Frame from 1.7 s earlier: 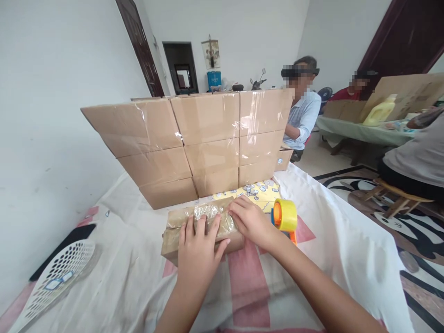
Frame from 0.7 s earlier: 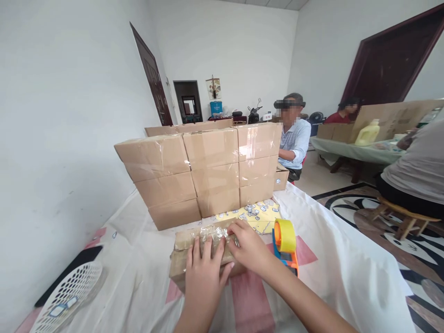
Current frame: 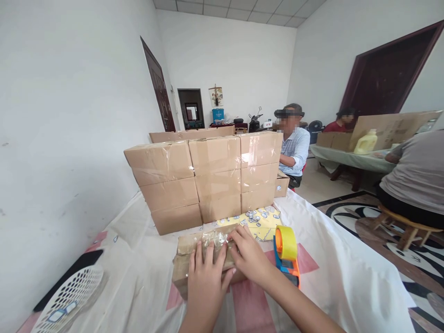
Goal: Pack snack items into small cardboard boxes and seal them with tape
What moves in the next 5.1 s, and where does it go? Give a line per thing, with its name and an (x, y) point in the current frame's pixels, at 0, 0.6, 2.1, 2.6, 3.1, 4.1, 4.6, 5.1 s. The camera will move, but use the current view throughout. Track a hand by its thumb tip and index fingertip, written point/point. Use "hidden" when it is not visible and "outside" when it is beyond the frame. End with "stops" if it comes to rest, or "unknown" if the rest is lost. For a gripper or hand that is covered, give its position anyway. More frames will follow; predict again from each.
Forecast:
tape dispenser with yellow roll: (287, 253) (287, 253) (286, 257) (286, 258) (286, 259) (297, 253) (291, 253) (285, 253)
left hand: (229, 264)/(225, 245) (229, 264)/(225, 245) (224, 263)/(222, 240) (227, 263)/(224, 246) (281, 289)/(271, 259) (296, 280)/(292, 258) (282, 279)/(273, 287) (279, 289)/(271, 288)
right hand: (236, 246)/(229, 245) (237, 246)/(229, 245) (280, 228)/(281, 233) (275, 232)/(273, 236) (274, 231)/(273, 235) (279, 226)/(280, 230) unknown

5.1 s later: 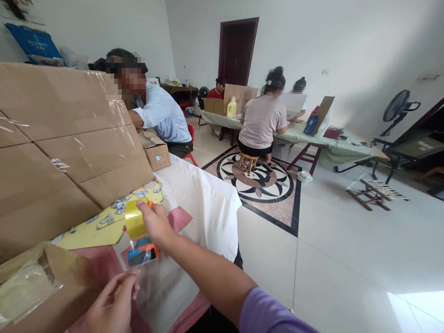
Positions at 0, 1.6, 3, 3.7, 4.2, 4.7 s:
tape dispenser with yellow roll: (139, 232) hidden (134, 235) (131, 233) (141, 229) (126, 254)
left hand: (139, 272)/(135, 275) (138, 295)/(137, 316) (141, 263)/(138, 278) (143, 273)/(134, 297) (148, 276)/(140, 299) (133, 299)/(128, 321)

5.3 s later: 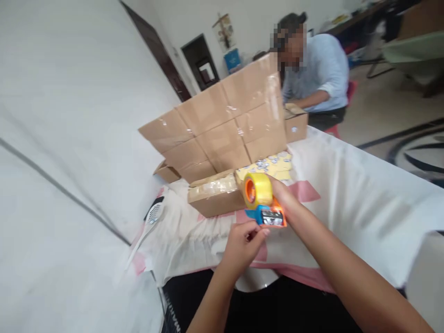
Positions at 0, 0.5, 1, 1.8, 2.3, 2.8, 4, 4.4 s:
tape dispenser with yellow roll: (264, 200) (260, 204) (256, 213) (245, 203) (251, 200) (253, 201) (263, 195) (275, 193)
strip of clear tape: hidden hidden hidden hidden hidden hidden (228, 229) (218, 217)
left hand: (265, 231)/(257, 244) (264, 240)/(264, 235) (262, 239)/(264, 247) (252, 230)/(258, 247) (256, 234)/(268, 244) (252, 233)/(267, 244) (223, 229)/(239, 243) (213, 222)/(225, 218)
right hand: (256, 175)/(252, 180) (252, 179)/(257, 190) (247, 185)/(247, 199) (245, 189)/(239, 193) (250, 183)/(246, 189) (246, 183)/(247, 189) (253, 193)/(256, 186) (265, 176)/(272, 183)

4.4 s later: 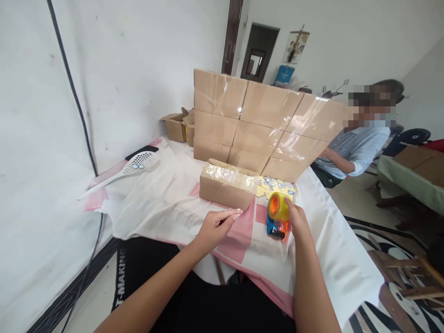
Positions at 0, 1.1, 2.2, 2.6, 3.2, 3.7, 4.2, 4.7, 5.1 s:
tape dispenser with yellow roll: (278, 216) (275, 204) stops
strip of clear tape: (240, 211) (235, 214) (236, 209) (236, 203) (235, 196) (204, 161) stops
left hand: (237, 214)/(243, 215) (233, 214)/(242, 223) (231, 210)/(233, 211) (229, 205)/(229, 209) (226, 201)/(230, 195) (193, 170)/(197, 161) (199, 176)/(205, 168) (204, 176)/(206, 165) (202, 177)/(206, 163)
right hand: (283, 198)/(281, 206) (239, 217)/(232, 212) (243, 210)/(239, 207) (241, 210)/(240, 196) (242, 202)/(239, 199) (208, 162)/(212, 166) (207, 160)/(212, 166) stops

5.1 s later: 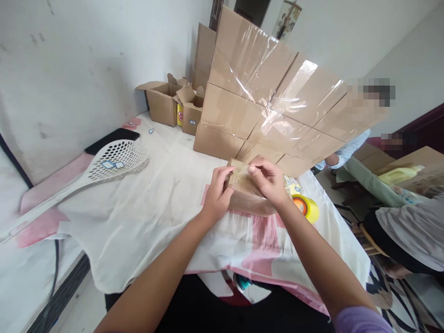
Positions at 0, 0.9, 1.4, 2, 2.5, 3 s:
left hand: (230, 187)/(236, 169) (232, 187)/(237, 187) (234, 188)/(240, 189) (237, 189)/(239, 179) (230, 185)/(232, 170) (226, 185)/(225, 168)
right hand: (250, 167)/(250, 171) (240, 168)/(240, 172) (237, 172)/(239, 163) (238, 169)/(242, 161) (278, 203)/(286, 177) (272, 218)/(285, 188)

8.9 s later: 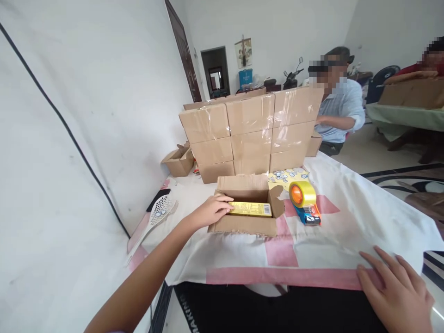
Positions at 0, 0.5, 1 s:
open cardboard box with tabbed flaps: (247, 207) (247, 207) (253, 190)
yellow snack carton: (250, 209) (260, 220) (264, 211)
left hand: (229, 209)/(236, 211) (181, 183)/(177, 175) (182, 162)/(181, 162)

